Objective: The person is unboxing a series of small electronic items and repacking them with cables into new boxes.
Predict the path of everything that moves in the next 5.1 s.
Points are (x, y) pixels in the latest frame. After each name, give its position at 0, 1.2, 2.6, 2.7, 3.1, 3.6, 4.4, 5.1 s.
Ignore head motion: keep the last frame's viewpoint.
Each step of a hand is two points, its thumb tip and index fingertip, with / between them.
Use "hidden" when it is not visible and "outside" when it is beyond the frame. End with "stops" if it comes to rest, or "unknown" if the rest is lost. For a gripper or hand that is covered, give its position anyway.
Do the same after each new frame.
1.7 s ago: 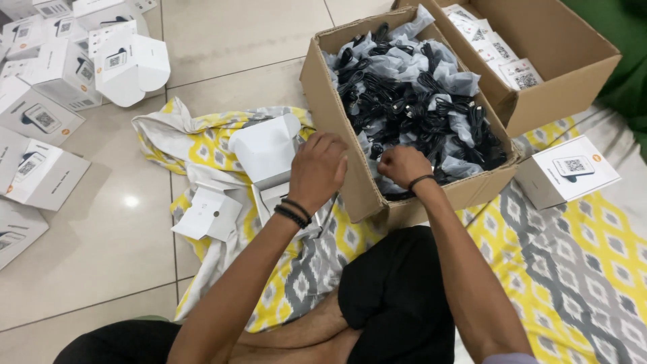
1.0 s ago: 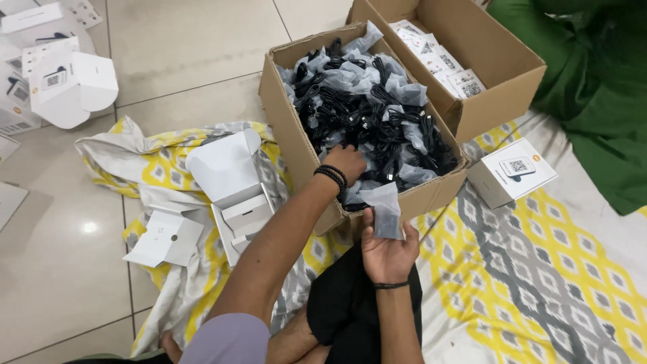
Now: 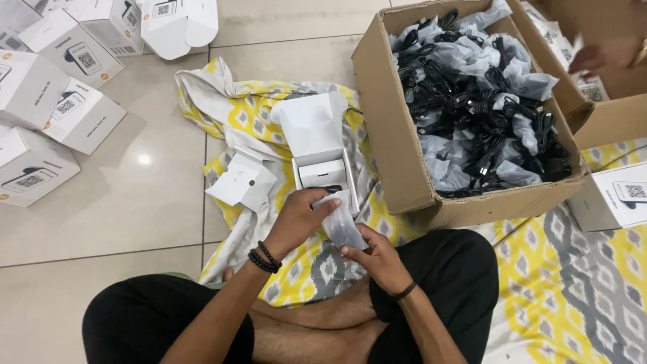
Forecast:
white product box with QR picture: (323, 174) (323, 168) (324, 180) (324, 177) (329, 170) (324, 170) (329, 194) (317, 195)
white cardboard insert with hole: (244, 182) (244, 182) (329, 176) (329, 174) (337, 166) (324, 172) hidden hidden
adapter in translucent pouch: (341, 222) (324, 190) hidden hidden hidden hidden hidden hidden
left hand: (339, 202)/(331, 213) (310, 204)/(305, 180) (312, 198)/(302, 179) (316, 198)/(299, 175) (334, 184)/(331, 161) (276, 125)/(291, 126) (321, 192)/(308, 165) (277, 168)/(296, 148)
right hand: (343, 251)/(339, 230) (327, 170)/(329, 177) (354, 176)/(357, 162) (353, 177)/(355, 163) (355, 197)/(358, 162) (352, 113)/(336, 121) (359, 181)/(354, 169) (373, 173)/(358, 152)

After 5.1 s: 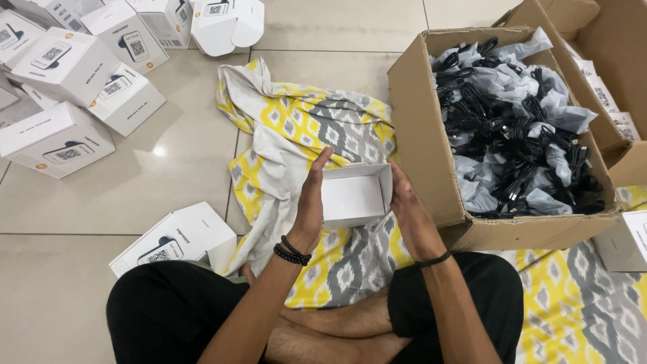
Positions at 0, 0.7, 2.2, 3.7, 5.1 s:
white product box with QR picture: (355, 194) (394, 191) hidden (640, 226) (640, 226)
white product box with QR picture: (174, 243) (174, 243) (165, 202) (345, 197) (342, 193)
white cardboard insert with hole: hidden hidden hidden (342, 196) (238, 200)
left hand: (313, 166)/(330, 150) (385, 213)/(369, 167) (129, 213)/(136, 198) (319, 143)/(334, 118) (302, 189)/(297, 166)
right hand: (407, 182)/(389, 161) (435, 211)/(440, 183) (200, 225)/(204, 187) (347, 242)/(347, 211) (496, 174)/(499, 167)

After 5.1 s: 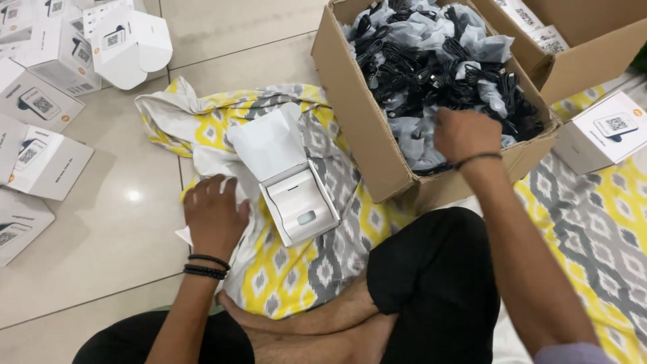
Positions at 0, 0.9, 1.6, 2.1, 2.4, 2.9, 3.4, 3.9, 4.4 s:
white cardboard insert with hole: (190, 237) (211, 223) stops
coiled black cable: hidden (452, 182) (426, 184) (288, 204) (291, 197) (296, 186) hidden hidden hidden
adapter in translucent pouch: hidden hidden (388, 88) (248, 191) (276, 195) (294, 221) (295, 199) (294, 193) (292, 191)
left hand: (248, 206)/(235, 185) (455, 88)/(462, 64) (389, 97)/(380, 77) (252, 196)/(249, 181) (268, 198)/(262, 180) (286, 205)/(285, 205) (282, 212)/(277, 192) (282, 213)/(276, 190) (278, 213)/(271, 189)
right hand: (433, 134)/(434, 126) (434, 190)/(436, 190) (411, 197)/(415, 194) (297, 200)/(289, 188) (289, 212)/(289, 192) (296, 229)/(295, 201) (298, 194)/(302, 199) (301, 188)/(304, 190) (300, 186)/(301, 185)

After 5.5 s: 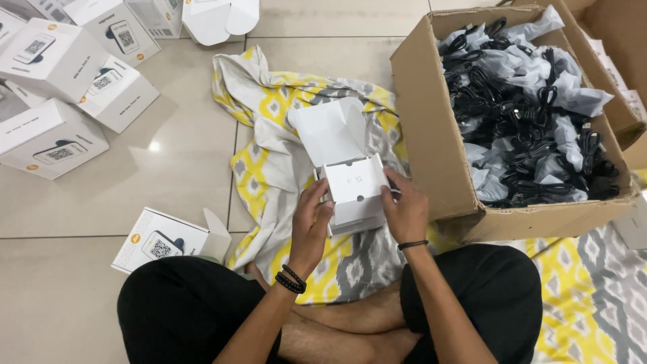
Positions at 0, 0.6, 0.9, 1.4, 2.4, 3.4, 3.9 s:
white product box with QR picture: (351, 192) (347, 187) (346, 197) (343, 182) (356, 185) (353, 178) (352, 160)
white cardboard insert with hole: (355, 183) (348, 197) (348, 197) (342, 188) hidden hidden hidden
left hand: (329, 203)/(327, 179) (338, 211)/(324, 179) (328, 181)/(333, 145) (279, 134)/(298, 127) (310, 166)/(322, 151) (318, 186)/(318, 157) (334, 160)/(325, 134)
right hand: (384, 186)/(388, 168) (373, 208)/(372, 183) (372, 218)/(378, 180) (407, 114)/(365, 124) (402, 167)/(382, 156) (408, 187)/(381, 170) (393, 163)/(383, 144)

